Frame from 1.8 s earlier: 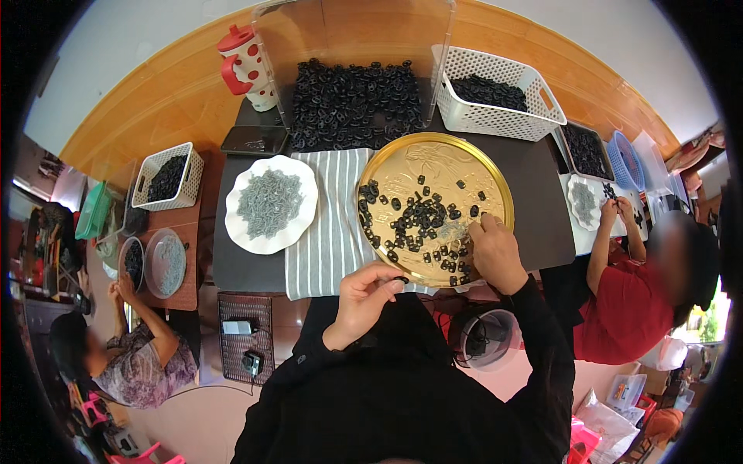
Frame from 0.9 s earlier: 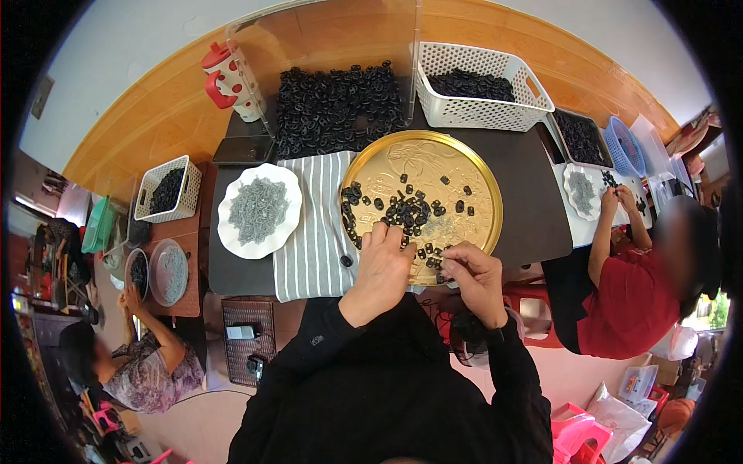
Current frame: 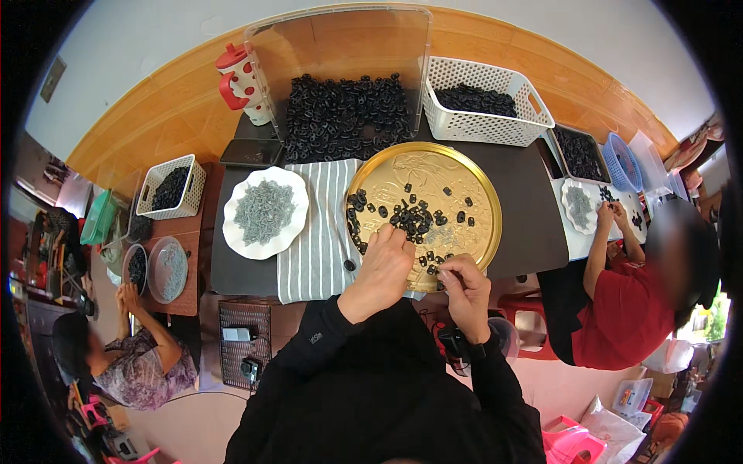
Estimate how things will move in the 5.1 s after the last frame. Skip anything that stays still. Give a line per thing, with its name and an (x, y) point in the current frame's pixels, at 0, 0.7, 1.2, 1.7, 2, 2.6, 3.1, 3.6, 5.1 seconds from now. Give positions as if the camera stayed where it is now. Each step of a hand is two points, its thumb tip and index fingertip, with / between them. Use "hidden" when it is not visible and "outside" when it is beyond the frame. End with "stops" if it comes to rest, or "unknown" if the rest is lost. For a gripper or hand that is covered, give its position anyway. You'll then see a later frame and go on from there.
black oval plastic shell: (349, 266) (349, 266) (349, 266) (349, 266) (349, 266) (349, 265) (348, 270) (354, 274) (354, 286)
small black plastic insert: hidden (392, 275) (388, 281) (388, 285) (387, 284) (319, 275) (322, 277) (321, 277) (353, 290)
left hand: (401, 265)/(405, 257) (385, 277)/(391, 265) (381, 282)/(389, 271) (383, 286)/(390, 278) (382, 288)/(388, 278) (317, 280)/(319, 266) (320, 282)/(320, 269) (318, 284)/(320, 271) (348, 293)/(349, 279)
right hand: (443, 274)/(442, 269) (405, 279)/(407, 268) (399, 281)/(402, 268) (397, 284)/(395, 272) (396, 285)/(394, 272) (366, 276)/(359, 264) (360, 278)/(353, 268) (362, 277)/(357, 273) (362, 288)/(357, 276)

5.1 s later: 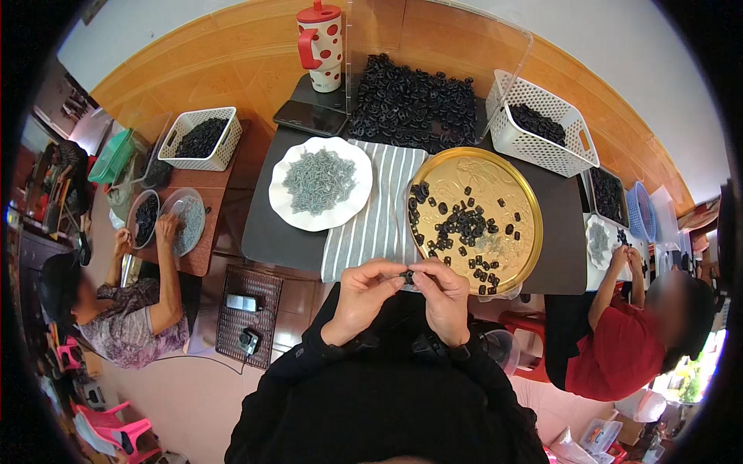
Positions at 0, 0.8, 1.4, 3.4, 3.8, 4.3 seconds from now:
black oval plastic shell: (409, 276) (415, 287) (412, 309) (422, 300) stops
left hand: (399, 282)/(405, 268) (405, 293)/(409, 281) (402, 310)/(404, 301) (412, 304)/(418, 291) (412, 301)/(418, 291) (419, 301)/(421, 291)
right hand: (415, 279)/(414, 267) (416, 297)/(416, 279) (413, 315)/(413, 299) (419, 305)/(426, 290) stops

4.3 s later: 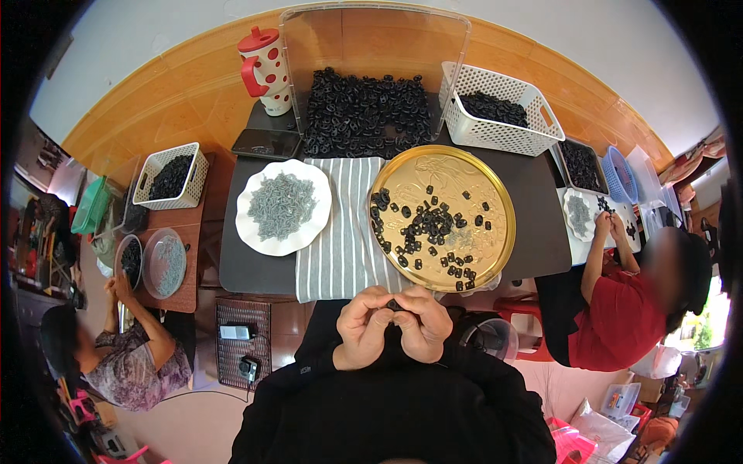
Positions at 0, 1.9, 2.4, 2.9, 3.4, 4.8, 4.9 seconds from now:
left hand: (391, 310)/(391, 300) (376, 294)/(381, 284) (406, 307)/(418, 303) (404, 312)/(413, 307) (387, 295)/(393, 284) (384, 298)/(387, 279) (384, 297)/(387, 278)
right hand: (390, 313)/(398, 297) (464, 209)/(466, 205) (425, 321)/(426, 317) (421, 324)/(423, 317) (499, 240)/(498, 235) (397, 288)/(393, 288) (396, 289)/(393, 288)

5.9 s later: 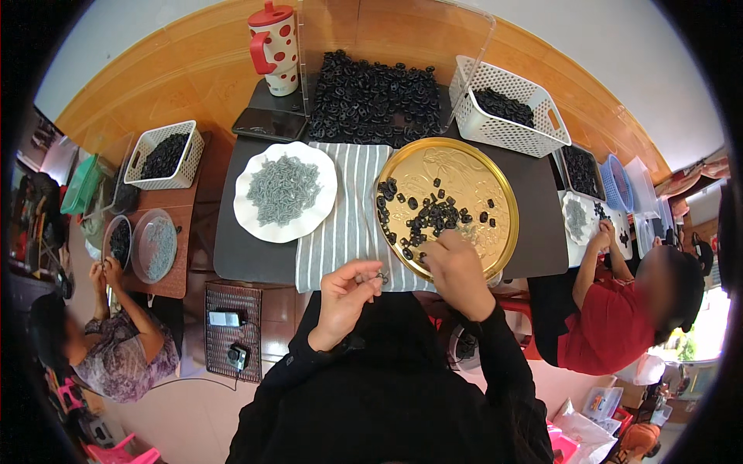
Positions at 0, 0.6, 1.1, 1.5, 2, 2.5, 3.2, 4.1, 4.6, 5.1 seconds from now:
small black plastic insert: (382, 276) (381, 280) (383, 278) (384, 277) (346, 271) (352, 270) (383, 278) stops
black oval plastic shell: hidden (408, 254) (406, 258) (410, 258) hidden hidden (395, 263) (388, 275) stops
left hand: (379, 281)/(381, 264) (377, 284)/(381, 267) (380, 282)/(384, 267) (380, 282)/(383, 265) (344, 277)/(344, 259) (349, 274)/(349, 257) (382, 283)/(386, 260) (382, 288)/(387, 266) stops
right hand: (435, 260)/(429, 251) (416, 260)/(417, 251) (415, 258)/(415, 255) (421, 259)/(417, 253) (390, 271)/(385, 267) (394, 273)/(391, 260) (403, 263)/(399, 253) (395, 276)/(391, 268) stops

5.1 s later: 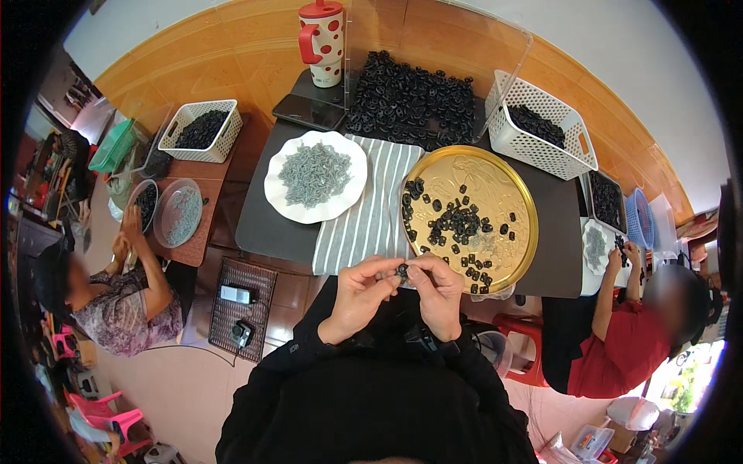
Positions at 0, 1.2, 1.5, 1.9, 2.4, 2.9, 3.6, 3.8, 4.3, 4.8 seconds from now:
black oval plastic shell: (403, 270) (404, 273) (405, 278) (408, 285) hidden hidden hidden hidden hidden hidden
left hand: (396, 280)/(404, 262) (397, 283)/(402, 262) (399, 287)/(404, 268) (403, 290)/(408, 274) (389, 277)/(392, 257) (357, 266)/(357, 244) (141, 300)/(131, 277) (270, 252)/(271, 233) (397, 287)/(405, 276) unknown
right hand: (411, 269)/(409, 265) (408, 283)/(409, 261) (412, 286)/(412, 267) (416, 288)/(415, 273) (504, 217)/(501, 202) (491, 191)/(487, 194) (473, 226)/(479, 219) (466, 219)/(467, 217) (486, 250)/(486, 246) (481, 252)/(483, 248)

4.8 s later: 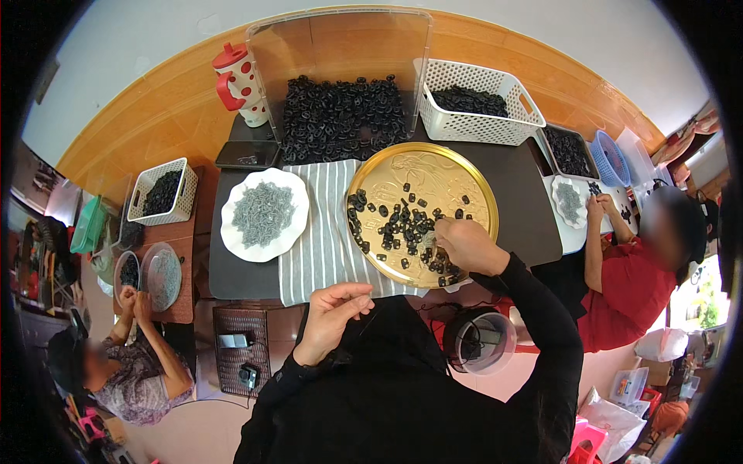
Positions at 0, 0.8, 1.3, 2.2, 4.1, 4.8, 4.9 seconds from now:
small black plastic insert: hidden hidden hidden (392, 288) (369, 293) (329, 295) (328, 293)
right hand: (443, 243)/(443, 239) (417, 305)/(414, 300) (428, 264)/(424, 257) (402, 283)/(401, 280) (407, 230)/(400, 220) (362, 280)/(356, 269) (356, 284)/(349, 271)

